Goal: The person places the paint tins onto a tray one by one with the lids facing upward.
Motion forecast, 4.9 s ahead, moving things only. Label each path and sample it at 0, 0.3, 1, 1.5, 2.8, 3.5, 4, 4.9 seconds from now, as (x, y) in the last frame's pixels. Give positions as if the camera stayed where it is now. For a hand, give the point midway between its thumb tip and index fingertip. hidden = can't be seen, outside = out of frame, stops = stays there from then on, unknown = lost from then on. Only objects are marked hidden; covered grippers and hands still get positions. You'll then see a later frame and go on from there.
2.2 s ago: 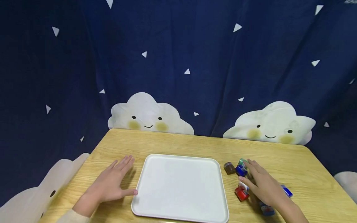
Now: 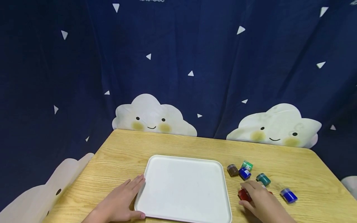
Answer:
red paint tin: (244, 195) (244, 195) (243, 196) (241, 196) (240, 198) (233, 187) (224, 180) (209, 173)
right hand: (240, 194) (240, 195) (239, 196) (239, 200) (240, 201) (232, 190) (221, 181) (207, 172)

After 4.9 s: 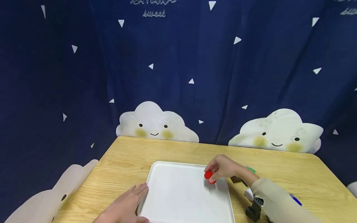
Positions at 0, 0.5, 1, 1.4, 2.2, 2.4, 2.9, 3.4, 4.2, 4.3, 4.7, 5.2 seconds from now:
red paint tin: (210, 177) (197, 172) (190, 171) (181, 170) (166, 167) stops
right hand: (209, 176) (197, 171) (189, 170) (180, 168) (165, 166) (164, 167) (163, 167) (166, 167) (191, 166) (196, 166) (210, 166) (229, 169)

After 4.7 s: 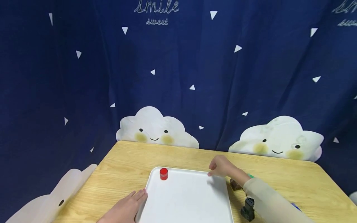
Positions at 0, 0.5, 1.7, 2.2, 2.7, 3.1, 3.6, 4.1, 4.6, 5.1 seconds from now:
brown paint tin: (235, 185) (235, 185) (237, 188) (236, 186) (234, 184) (233, 183) (220, 184) (206, 185) (196, 187) (185, 181)
right hand: (210, 173) (229, 176) (232, 185) unknown

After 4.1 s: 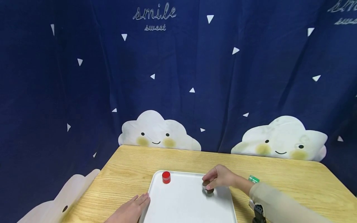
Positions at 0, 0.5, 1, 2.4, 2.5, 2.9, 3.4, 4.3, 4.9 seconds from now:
brown paint tin: (208, 187) (198, 189) (187, 183) (178, 179) stops
right hand: (206, 184) (198, 185) (187, 181) (177, 179) (177, 179) (182, 175) (204, 184) (231, 187) (249, 195)

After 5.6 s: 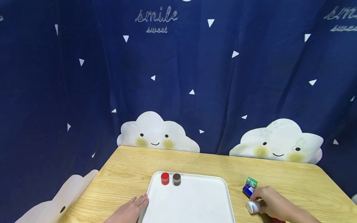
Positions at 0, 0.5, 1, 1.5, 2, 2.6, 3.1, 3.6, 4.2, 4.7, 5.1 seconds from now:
white paint tin: (253, 207) (248, 209) (237, 197) (220, 191) (210, 189) (200, 186) (193, 184) (189, 182) stops
right hand: (255, 207) (248, 210) (237, 197) (223, 191) (212, 188) (201, 185) (194, 182) (191, 180) (188, 181) (188, 182) (196, 177)

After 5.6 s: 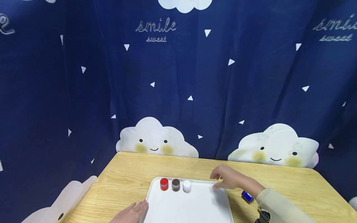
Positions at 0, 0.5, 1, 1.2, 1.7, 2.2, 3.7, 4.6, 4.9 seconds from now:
dark blue paint tin: (248, 196) (247, 195) (246, 194) (245, 194) (243, 199) (240, 202) (203, 191) (198, 188) (198, 188)
right hand: (213, 184) (235, 193) (246, 194) (244, 196) (242, 202) (237, 203) (202, 189) (198, 187) (199, 187)

